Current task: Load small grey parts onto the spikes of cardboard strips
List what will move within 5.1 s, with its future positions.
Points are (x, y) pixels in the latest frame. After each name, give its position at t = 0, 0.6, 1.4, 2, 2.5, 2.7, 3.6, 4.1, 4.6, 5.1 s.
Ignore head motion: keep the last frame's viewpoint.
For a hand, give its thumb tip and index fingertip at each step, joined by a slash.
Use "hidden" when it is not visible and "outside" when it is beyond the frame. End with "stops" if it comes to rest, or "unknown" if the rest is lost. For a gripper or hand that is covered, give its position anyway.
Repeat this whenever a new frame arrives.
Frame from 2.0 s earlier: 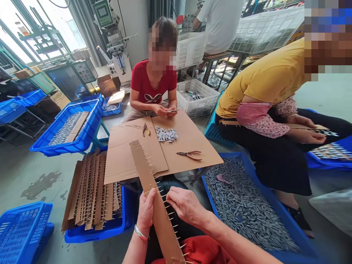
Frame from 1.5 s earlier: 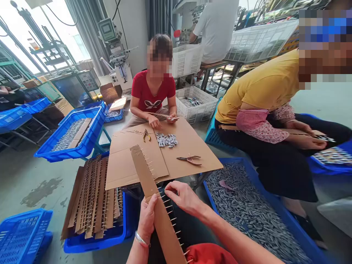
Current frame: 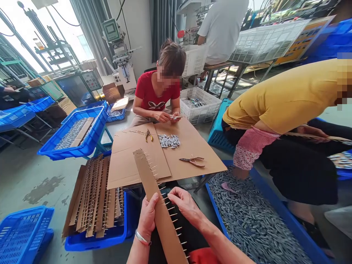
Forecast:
right hand: (169, 194)/(172, 200) (176, 186)/(173, 184) (171, 196)/(171, 202) (168, 197)/(169, 203) (170, 196)/(173, 204) (168, 197)/(171, 205) (177, 186)/(178, 192) (175, 187)/(176, 193) (171, 193)/(170, 200) (171, 193)/(170, 199)

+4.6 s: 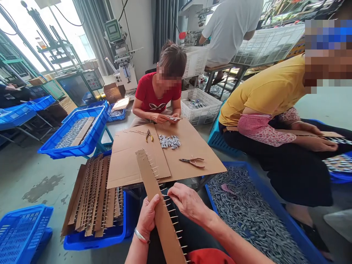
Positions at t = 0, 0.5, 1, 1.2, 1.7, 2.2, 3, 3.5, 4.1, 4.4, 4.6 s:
right hand: (171, 193)/(170, 200) (170, 193)/(169, 200) (169, 193)/(170, 200) (169, 193)/(169, 200) (167, 194)/(167, 200) (168, 193)/(170, 200) (169, 195)/(170, 202) (168, 194)/(171, 200) (164, 195)/(167, 200) (166, 191)/(169, 196) (164, 180)/(165, 184)

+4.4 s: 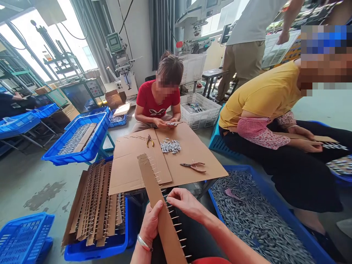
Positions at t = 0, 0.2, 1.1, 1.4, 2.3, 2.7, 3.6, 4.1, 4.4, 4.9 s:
cardboard strip with spikes: (161, 211) (161, 210) (164, 207) (164, 207) (164, 205) (164, 206) (166, 205) (165, 205) stops
left hand: (161, 201)/(161, 201) (162, 200)/(162, 200) (162, 185)/(163, 184) (161, 184)/(163, 184) (161, 185)/(162, 184) (162, 185)/(163, 183) (164, 185)/(166, 183) (161, 183)/(163, 181) (159, 182)/(162, 184) (160, 183)/(162, 184)
right hand: (168, 196)/(171, 201) (165, 185)/(166, 190) (171, 182)/(173, 185) (170, 181)/(171, 184) (172, 185)/(169, 189) (170, 185)/(168, 189) (168, 187)/(170, 192) (166, 177)/(167, 181) (166, 183)/(168, 189) (166, 183)/(167, 189)

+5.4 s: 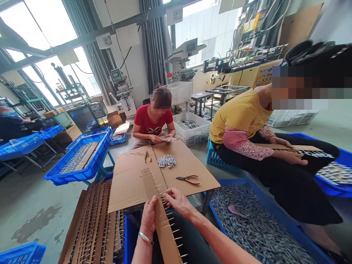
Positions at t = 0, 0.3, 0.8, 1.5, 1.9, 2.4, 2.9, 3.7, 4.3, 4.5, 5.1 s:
cardboard strip with spikes: (161, 219) (157, 215) (152, 210) (152, 201) (152, 202) (151, 201) (152, 202) (153, 203) (153, 206) stops
small grey part: hidden hidden hidden (158, 166) (148, 170) stops
left hand: (155, 195)/(157, 196) (149, 190)/(150, 190) (141, 171)/(138, 173) (146, 171)/(144, 170) (147, 170)/(145, 171) stops
right hand: (163, 196)/(166, 198) (160, 215)/(163, 212) (165, 194)/(166, 195) (157, 168)/(156, 168) (150, 170)/(150, 172) (150, 170)/(148, 172) (149, 171)/(148, 173) (163, 163)/(163, 163) unknown

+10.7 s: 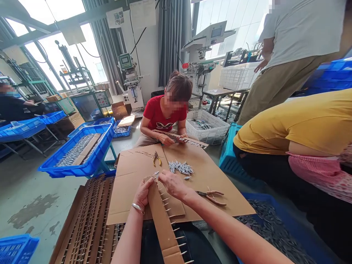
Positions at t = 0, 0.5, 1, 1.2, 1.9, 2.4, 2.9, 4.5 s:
right hand: (162, 179)/(160, 182) (159, 179)/(159, 183) (159, 181)/(157, 183) (158, 181)/(156, 183) (160, 183)/(161, 186) (158, 182)/(157, 184) (158, 180)/(159, 183) (175, 182)/(177, 186)

